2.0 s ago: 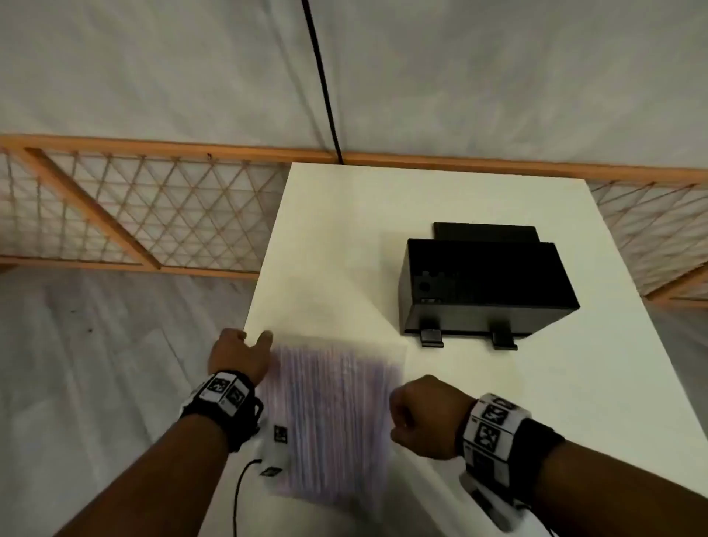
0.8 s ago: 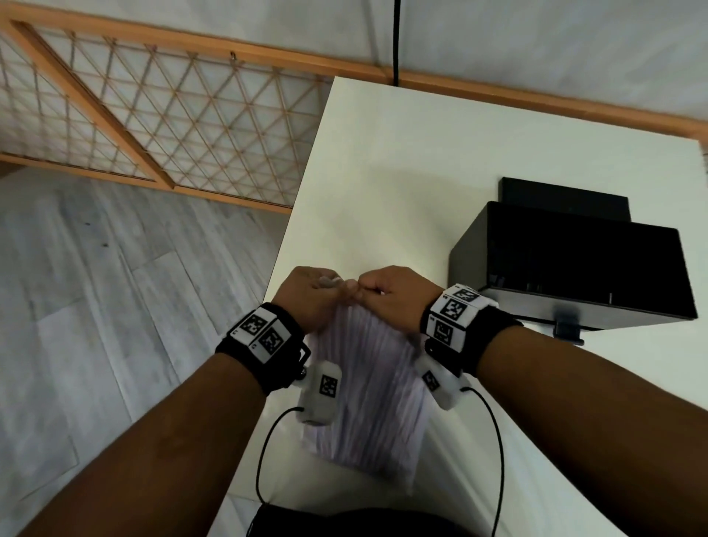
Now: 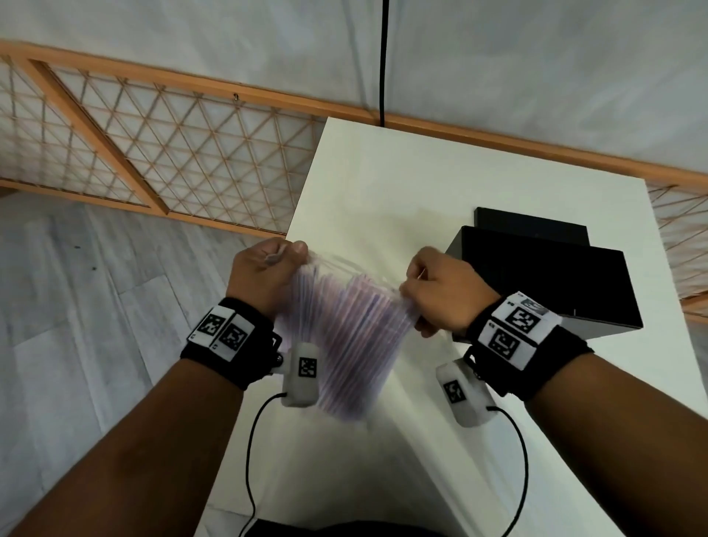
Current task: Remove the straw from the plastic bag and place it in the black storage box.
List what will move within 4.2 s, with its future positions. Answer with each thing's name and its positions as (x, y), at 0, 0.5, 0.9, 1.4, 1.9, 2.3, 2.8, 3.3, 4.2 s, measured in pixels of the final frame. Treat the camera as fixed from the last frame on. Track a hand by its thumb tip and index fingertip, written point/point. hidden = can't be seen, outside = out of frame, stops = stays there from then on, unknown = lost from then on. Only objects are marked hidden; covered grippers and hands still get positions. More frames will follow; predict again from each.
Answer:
clear plastic bag: (345, 332) (380, 291) (362, 273) (387, 246) (509, 167) (569, 168) (536, 203) (527, 236) (579, 192)
bunch of pink and blue striped straws: (348, 341) (383, 280) (367, 278) (393, 260) (550, 164) (612, 161) (570, 206) (548, 241) (564, 267)
left hand: (299, 241)/(306, 260) (332, 223)/(347, 242) (297, 239)/(351, 258) (334, 232)/(417, 239) (552, 211)/(506, 188) (562, 249)/(536, 198) (532, 286)/(516, 229) (515, 298)/(509, 234) (552, 134)/(501, 143)
right hand: (406, 282)/(411, 294) (416, 241)/(407, 259) (398, 217)/(387, 238) (402, 175)/(409, 210) (541, 198)/(488, 188) (576, 239)/(569, 183) (556, 277)/(563, 206) (534, 304)/(545, 233) (661, 149)/(647, 151)

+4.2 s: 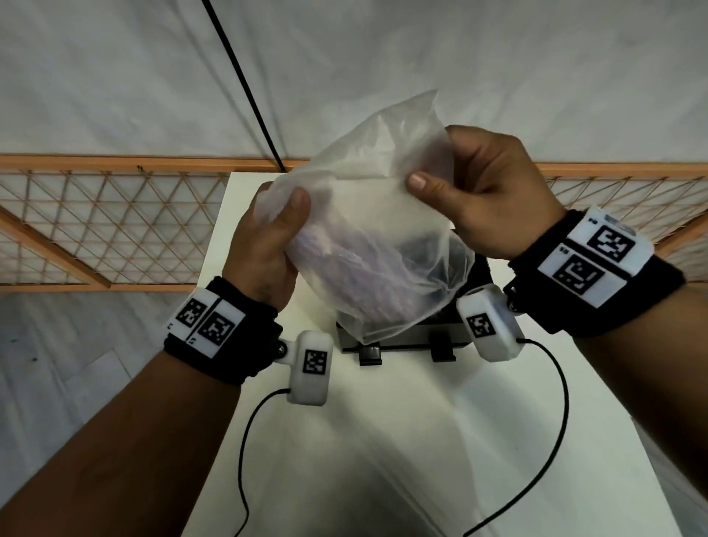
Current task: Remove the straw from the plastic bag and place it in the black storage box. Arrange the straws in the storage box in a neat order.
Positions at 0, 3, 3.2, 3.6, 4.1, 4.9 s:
clear plastic bag: (371, 221) hidden hidden (283, 224) (258, 302) (233, 366)
bunch of pink and blue striped straws: (365, 271) (365, 271) (365, 271) (365, 271) (365, 271) (351, 322)
black storage box: (426, 327) (426, 327) (426, 327) (426, 327) (423, 304) (416, 344)

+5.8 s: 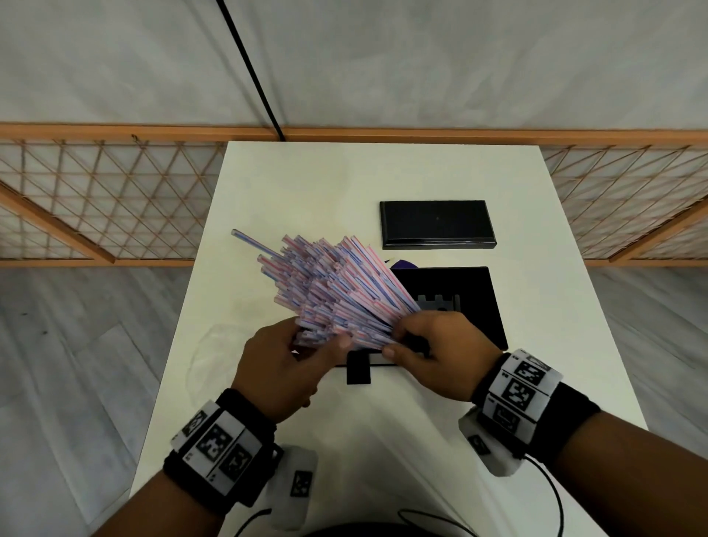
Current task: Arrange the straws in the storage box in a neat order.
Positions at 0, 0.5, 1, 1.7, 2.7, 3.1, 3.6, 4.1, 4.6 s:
bunch of pink and blue striped straws: (338, 293) (348, 289) (353, 297) (334, 292) (335, 293) (327, 288) (337, 291) stops
left hand: (352, 336)/(334, 352) (347, 298)/(358, 337) (329, 311)/(284, 320) (343, 296)/(329, 309) (342, 299)/(328, 311) (343, 301)/(328, 312) (345, 314)/(329, 320) (342, 312)/(320, 317) (340, 308)/(317, 316)
right hand: (386, 348)/(400, 350) (394, 330)/(389, 316) (460, 315)/(489, 323) (392, 356)/(410, 285) (399, 336)/(407, 304) (400, 305)/(395, 278) (416, 341)/(437, 311) (413, 337)/(419, 284) (420, 334)/(426, 285)

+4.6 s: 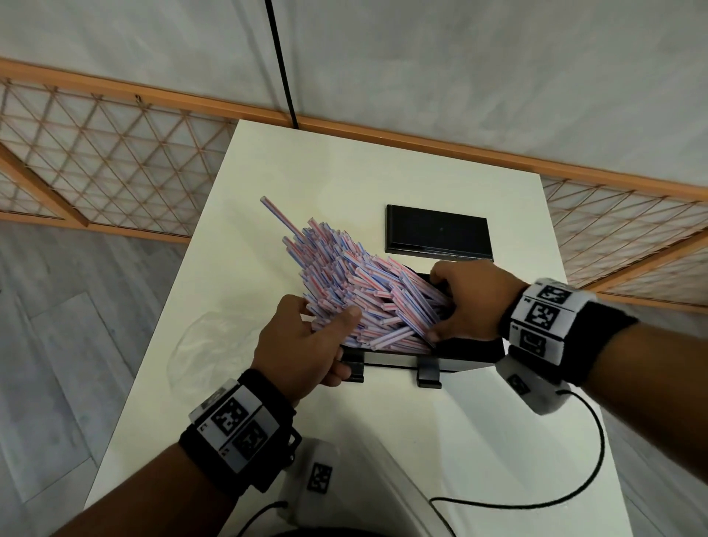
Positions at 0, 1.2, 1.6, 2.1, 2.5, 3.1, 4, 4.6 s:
left hand: (356, 304)/(328, 309) (349, 307)/(328, 330) (352, 295)/(341, 308) (361, 323)/(328, 310) (344, 317)/(333, 334) (326, 314)/(337, 328) (350, 292)/(362, 303) (360, 292)/(347, 289)
right hand: (426, 339)/(435, 292) (396, 371)/(411, 359) (383, 363)/(400, 360) (385, 355)/(401, 349) (390, 344)/(405, 358) (377, 343)/(379, 340) (394, 366)/(392, 351) (369, 353)/(371, 349)

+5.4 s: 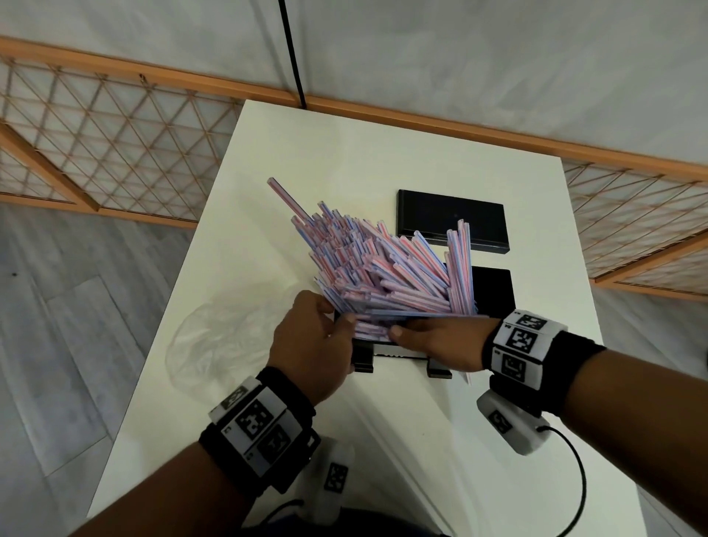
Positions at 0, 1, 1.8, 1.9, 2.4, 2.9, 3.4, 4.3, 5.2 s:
left hand: (352, 309)/(338, 313) (347, 311)/(336, 315) (355, 309)/(329, 309) (363, 310)/(332, 308) (363, 311)/(336, 311) (366, 308)/(340, 312) (363, 286)/(342, 303) (377, 298)/(355, 276) (370, 306)/(352, 285)
right hand: (389, 328)/(381, 325) (440, 330)/(451, 323) (449, 325)/(473, 338) (444, 327)/(465, 339) (424, 300)/(443, 316) (422, 333)/(428, 330) (400, 339)/(403, 327) (400, 354)/(405, 330) (374, 344)/(397, 347)

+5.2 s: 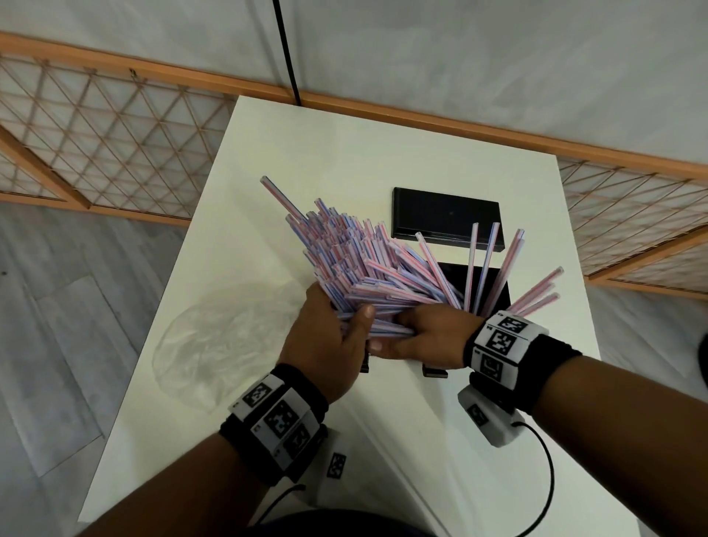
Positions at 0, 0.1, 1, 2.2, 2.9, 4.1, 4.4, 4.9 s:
left hand: (364, 305)/(346, 285) (362, 304)/(345, 280) (366, 312)/(346, 300) (363, 308)/(345, 308) (363, 315)/(347, 304) (375, 306)/(373, 277) (367, 302)/(333, 294) (362, 294)/(332, 285)
right hand: (369, 344)/(392, 347) (370, 341)/(374, 338) (481, 308)/(492, 307) (494, 280)/(496, 280) (436, 316)/(413, 314) (424, 314)/(406, 271) (426, 312)/(445, 286) (426, 302)/(436, 288)

